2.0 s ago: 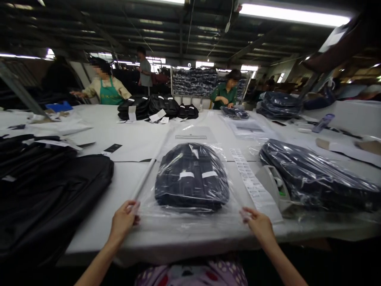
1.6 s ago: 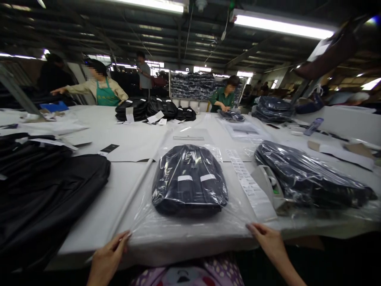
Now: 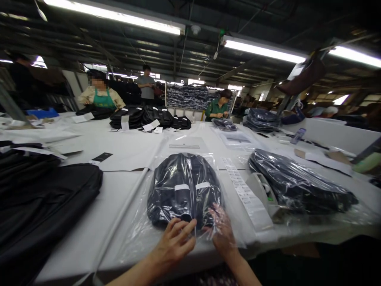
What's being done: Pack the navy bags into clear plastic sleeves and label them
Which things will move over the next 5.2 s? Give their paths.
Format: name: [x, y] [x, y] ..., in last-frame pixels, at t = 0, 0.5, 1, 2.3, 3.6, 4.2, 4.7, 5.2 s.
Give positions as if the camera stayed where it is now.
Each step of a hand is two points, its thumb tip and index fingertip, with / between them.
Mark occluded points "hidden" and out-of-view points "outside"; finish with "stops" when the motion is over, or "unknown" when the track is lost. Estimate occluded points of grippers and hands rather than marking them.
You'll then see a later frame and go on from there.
left hand: [189, 239]/[193, 239] [190, 243]/[192, 217] [184, 227]/[197, 217] [184, 220]/[199, 217] [179, 226]/[183, 229] [179, 232]/[184, 229] [180, 236]/[182, 234] [182, 243]/[185, 238]
right hand: [207, 223]/[209, 210] [244, 255]/[243, 251] [204, 223]/[196, 210] [213, 246]/[212, 247] [219, 248]/[211, 231] [216, 227]/[208, 226] [215, 233]/[214, 233] [215, 231]/[213, 232]

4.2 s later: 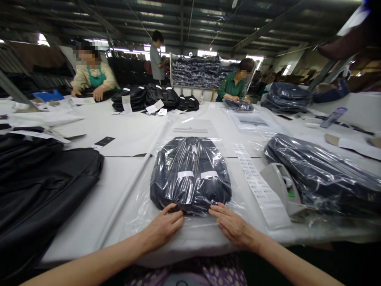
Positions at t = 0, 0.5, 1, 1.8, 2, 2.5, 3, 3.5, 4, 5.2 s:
left hand: [179, 227]/[185, 223] [180, 232]/[182, 229] [183, 239]/[186, 233] [181, 196]/[184, 200] [182, 189]/[183, 196] [184, 187]/[181, 193] [184, 187]/[181, 193] [183, 186]/[181, 195] [184, 184]/[180, 196] [183, 186]/[182, 198]
right hand: [221, 225]/[212, 223] [219, 231]/[219, 230] [220, 228]/[217, 228] [221, 202]/[216, 205] [219, 190]/[216, 199] [214, 187]/[223, 195] [244, 242]/[243, 199] [242, 185]/[238, 194] [233, 186]/[232, 187] [206, 180]/[205, 185]

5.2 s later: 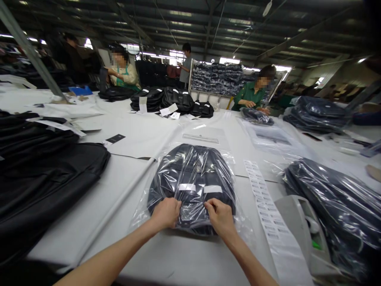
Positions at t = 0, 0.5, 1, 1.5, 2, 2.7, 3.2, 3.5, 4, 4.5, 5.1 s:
left hand: [181, 203]/[177, 217] [180, 209]/[179, 217] [177, 204]/[185, 200] [142, 240]/[149, 236] [132, 199]/[130, 198] [208, 220]/[197, 203] [208, 211]/[205, 214] [208, 210]/[206, 213] [207, 211]/[206, 198] [207, 210]/[204, 209] [208, 207]/[205, 210]
right hand: [207, 203]/[206, 209] [185, 207]/[199, 205] [182, 204]/[199, 205] [183, 204]/[199, 205] [185, 202]/[198, 211] [204, 184]/[201, 198] [224, 189]/[220, 189] [232, 203]/[233, 209] [231, 206]/[227, 213] [228, 239]/[227, 229] [223, 243]/[235, 213]

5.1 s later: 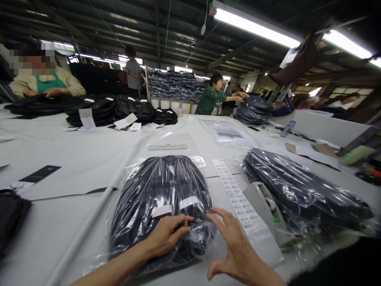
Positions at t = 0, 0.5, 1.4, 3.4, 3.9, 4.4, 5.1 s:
navy bag in clear plastic sleeve: [163, 211] [164, 211] [164, 209] hidden hidden [163, 197] [160, 203]
left hand: [188, 230]/[186, 235] [188, 232]/[188, 238] [189, 252]/[201, 244] unknown
right hand: [211, 270]/[216, 226] [209, 239]/[207, 243] [207, 217]/[211, 228] [295, 215]/[299, 198] [291, 210]/[289, 205] [277, 223]/[283, 230] [284, 249]/[286, 255]

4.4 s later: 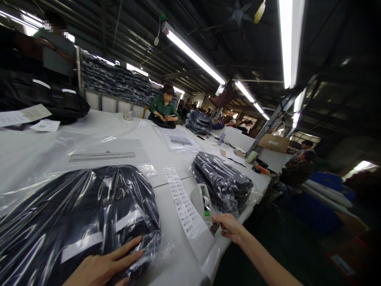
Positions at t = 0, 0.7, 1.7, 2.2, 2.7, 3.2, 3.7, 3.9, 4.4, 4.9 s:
navy bag in clear plastic sleeve: [83, 229] [74, 240] [72, 250] [76, 248] [80, 246] [76, 247] [73, 256] [75, 254] [82, 249] [80, 253]
left hand: [128, 276]/[143, 254] [125, 282]/[146, 256] outside/[143, 261] outside/[143, 260] outside/[143, 259] outside/[138, 267] [103, 227]/[111, 238] [100, 226]/[111, 236] outside outside
right hand: [211, 216]/[215, 221] [215, 237]/[216, 242] [132, 251]/[127, 258] [136, 248]/[137, 250] [136, 241]/[146, 224] [136, 250]/[134, 249] [125, 260]/[132, 250] outside outside outside

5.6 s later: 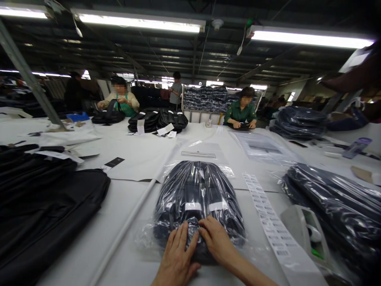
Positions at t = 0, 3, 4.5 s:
right hand: [202, 228]/[197, 227] [271, 242]/[269, 243] [194, 217]/[196, 221]

